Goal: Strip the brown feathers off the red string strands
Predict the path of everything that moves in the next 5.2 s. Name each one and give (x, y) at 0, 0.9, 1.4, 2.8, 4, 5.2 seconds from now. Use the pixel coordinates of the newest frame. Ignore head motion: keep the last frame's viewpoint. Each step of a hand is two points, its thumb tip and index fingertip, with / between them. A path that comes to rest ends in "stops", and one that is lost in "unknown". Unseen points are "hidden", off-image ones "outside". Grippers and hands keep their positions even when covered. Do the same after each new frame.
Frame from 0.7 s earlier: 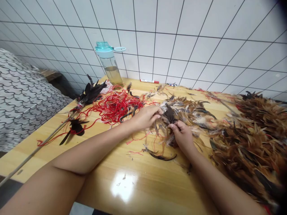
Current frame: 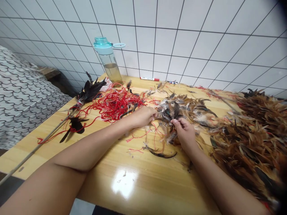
small bunch of brown and dark feathers: (175, 112) (172, 113) (172, 114) (173, 115) (169, 114) (174, 112)
left hand: (152, 118)/(155, 119) (167, 116)/(163, 117) (170, 121)/(167, 121) (170, 121)/(167, 120) (169, 123)/(163, 123) (157, 114)/(158, 115)
right hand: (173, 120)/(171, 123) (171, 121)/(171, 126) (169, 123)/(171, 128) (167, 123)/(171, 129) (166, 125)/(167, 128) (173, 119)/(172, 124)

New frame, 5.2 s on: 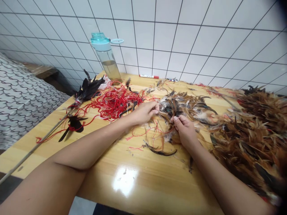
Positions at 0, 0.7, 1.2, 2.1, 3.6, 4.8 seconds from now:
left hand: (156, 112)/(158, 113) (162, 115)/(159, 112) (159, 117)/(159, 116) (164, 119)/(163, 121) (158, 115)/(159, 116) (166, 116)/(165, 118)

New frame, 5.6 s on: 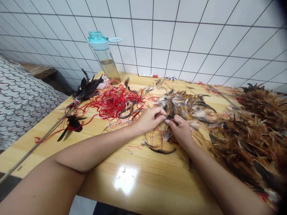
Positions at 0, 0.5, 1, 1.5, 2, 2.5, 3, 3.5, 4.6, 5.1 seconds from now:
left hand: (164, 118)/(165, 119) (166, 122)/(164, 122) (167, 117)/(165, 116) (167, 122)/(168, 119) (154, 111)/(157, 112) (159, 113)/(159, 115) (169, 118)/(165, 117) (166, 119)/(165, 119) (160, 107)/(158, 108) (166, 112)/(161, 112)
right hand: (166, 120)/(171, 127) (167, 121)/(170, 128) (165, 121)/(164, 123) (165, 122)/(168, 126) (175, 114)/(174, 118) (173, 114)/(175, 119) (168, 119)/(170, 124) (166, 120)/(169, 125) (171, 116)/(171, 120) (168, 118)/(171, 125)

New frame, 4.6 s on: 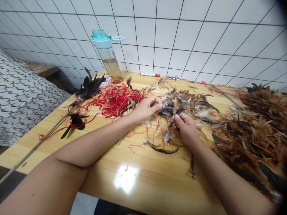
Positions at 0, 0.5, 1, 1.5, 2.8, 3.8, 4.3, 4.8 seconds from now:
left hand: (163, 106)/(161, 107) (169, 112)/(164, 112) (165, 115)/(163, 111) (161, 116)/(164, 118) (165, 116)/(165, 114) (169, 119)/(165, 120) (157, 107)/(159, 108) (159, 111)/(160, 112)
right hand: (174, 115)/(173, 120) (171, 117)/(174, 124) (173, 116)/(175, 121) (174, 114)/(176, 120) (174, 116)/(177, 121) (169, 120)/(171, 125) (173, 117)/(178, 123) (173, 116)/(178, 122)

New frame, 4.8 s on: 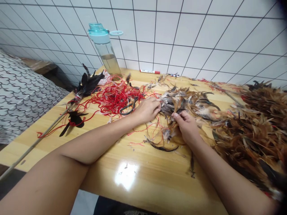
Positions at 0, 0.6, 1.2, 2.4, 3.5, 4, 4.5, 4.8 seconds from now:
small bunch of brown and dark feathers: (177, 106) (176, 109) (172, 111) (177, 107) (175, 108) (178, 106) (174, 110) (173, 113)
left hand: (159, 109)/(159, 109) (170, 114)/(169, 115) (169, 118)/(167, 118) (170, 117)/(169, 118) (165, 111)/(167, 109) (162, 117)/(161, 117) (167, 117)/(165, 118) (167, 118)/(166, 119)
right hand: (173, 114)/(178, 120) (171, 115)/(174, 121) (168, 120)/(171, 123) (173, 114)/(176, 120) (172, 115)/(174, 120) (174, 113)/(177, 119) (170, 117)/(175, 122) (168, 119)/(172, 124)

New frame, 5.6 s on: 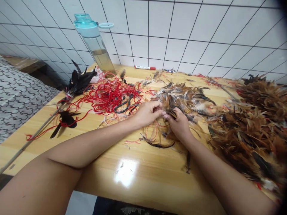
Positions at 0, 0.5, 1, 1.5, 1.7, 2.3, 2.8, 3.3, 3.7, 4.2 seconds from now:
small bunch of brown and dark feathers: (170, 107) (176, 102) (174, 105) (171, 107) (172, 105) (177, 102) (179, 100) (173, 105) (171, 107) (171, 108)
left hand: (164, 112)/(163, 114) (166, 133)/(166, 134) (166, 109)/(161, 109) (164, 112)/(162, 112) (164, 110)/(163, 110) (168, 130)/(166, 130) (163, 105)/(161, 103) (166, 109)/(162, 109) (165, 111)/(163, 112) (167, 114)/(163, 112)
right hand: (165, 114)/(168, 118) (172, 109)/(172, 113) (170, 111)/(171, 115) (165, 114)/(169, 119) (167, 112)/(168, 115) (172, 108)/(172, 113) (175, 106)/(175, 111) (167, 112)/(169, 115) (166, 113)/(168, 117) (165, 115)/(166, 118)

